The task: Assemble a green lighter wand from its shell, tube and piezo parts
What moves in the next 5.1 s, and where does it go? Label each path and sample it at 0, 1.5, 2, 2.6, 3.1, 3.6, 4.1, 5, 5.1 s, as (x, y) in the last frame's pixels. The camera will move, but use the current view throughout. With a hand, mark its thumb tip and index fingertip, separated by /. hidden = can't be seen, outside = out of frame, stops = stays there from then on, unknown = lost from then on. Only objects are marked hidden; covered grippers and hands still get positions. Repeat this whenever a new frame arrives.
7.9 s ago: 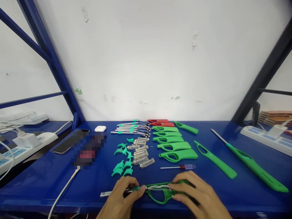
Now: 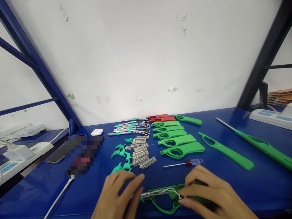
green lighter shell half: (176, 198) (180, 194) stops
metal tube with white wires: (139, 196) (134, 196) (135, 194) (136, 189) (135, 190) (135, 191) (136, 191) (136, 187) (137, 187)
teal plastic trigger: hidden (171, 208) (171, 207) (171, 205) (167, 196) (167, 193) stops
right hand: (178, 197)/(179, 200) (179, 193)/(180, 197) (179, 191)/(179, 196) (180, 192)/(179, 195) (179, 193)/(179, 196) (180, 194)/(179, 196) (180, 192)/(179, 194) (181, 191)/(178, 192) (182, 190)/(178, 192)

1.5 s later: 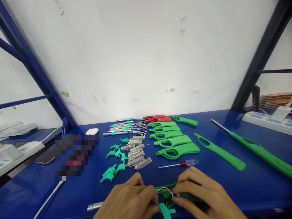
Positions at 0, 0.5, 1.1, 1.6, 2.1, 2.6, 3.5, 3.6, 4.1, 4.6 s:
metal tube with white wires: (128, 198) (128, 196) (129, 191) (129, 192) (129, 194) (129, 194) (130, 189) stops
teal plastic trigger: (165, 210) (165, 209) (165, 207) (161, 197) (162, 195) (162, 194) (162, 192) (162, 193) (162, 194) (164, 196)

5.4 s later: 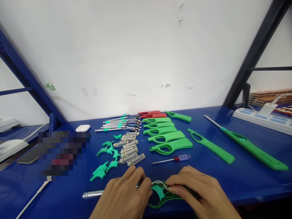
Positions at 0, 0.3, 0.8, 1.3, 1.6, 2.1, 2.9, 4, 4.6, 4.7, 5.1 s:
left hand: (140, 187)/(146, 193) (137, 190)/(147, 195) (139, 188)/(148, 192) (133, 192)/(148, 194) (134, 191)/(148, 192) (128, 194)/(146, 193) (132, 190)/(146, 197) (130, 191)/(144, 195) (128, 190)/(146, 188) (127, 190)/(146, 187) (135, 186)/(148, 188)
right hand: (170, 187)/(167, 190) (170, 188)/(168, 190) (169, 187)/(168, 189) (170, 187)/(168, 189) (169, 187)/(167, 189) (167, 190)/(169, 194) (170, 183)/(168, 190) (163, 174)/(159, 178) (169, 192)/(171, 195) (169, 192)/(171, 195) (168, 191)/(167, 198)

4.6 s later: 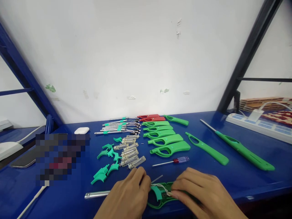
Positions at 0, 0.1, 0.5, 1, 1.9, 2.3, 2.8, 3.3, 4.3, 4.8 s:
green lighter shell half: (168, 194) (169, 195) (168, 194) (166, 193) (166, 192) (166, 191) (166, 191) (166, 189) stops
metal tube with white wires: (124, 191) (124, 191) (124, 190) (125, 186) (126, 183) (128, 184) (127, 184) (127, 185) (129, 180) (129, 181)
teal plastic trigger: (157, 193) (157, 193) (158, 193) (158, 192) (156, 190) (157, 190) (157, 191) (157, 187) stops
left hand: (130, 192)/(147, 190) (129, 192)/(147, 189) (137, 188)/(149, 190) (139, 189)/(145, 195) (119, 190)/(142, 182) (122, 183)/(133, 189) (123, 183)/(134, 186) (128, 180)/(136, 188) (131, 185)/(148, 186) (134, 184)/(147, 189)
right hand: (171, 192)/(172, 196) (171, 192)/(172, 196) (169, 192)/(169, 198) (167, 191)/(167, 196) (167, 189)/(168, 195) (167, 186)/(169, 194) (168, 188)/(170, 196) (168, 187)/(170, 195) (168, 186)/(169, 192) (168, 186)/(168, 193)

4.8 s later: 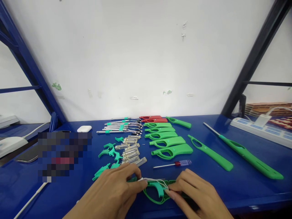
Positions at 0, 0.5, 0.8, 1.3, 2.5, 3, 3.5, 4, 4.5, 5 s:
left hand: (134, 184)/(147, 190) (134, 180)/(147, 182) (131, 188)/(144, 184) (133, 187)/(143, 189) (137, 179)/(135, 186) (124, 194)/(142, 187) (129, 188)/(143, 190) (131, 190)/(140, 196) (133, 187)/(142, 195) (132, 185)/(144, 190)

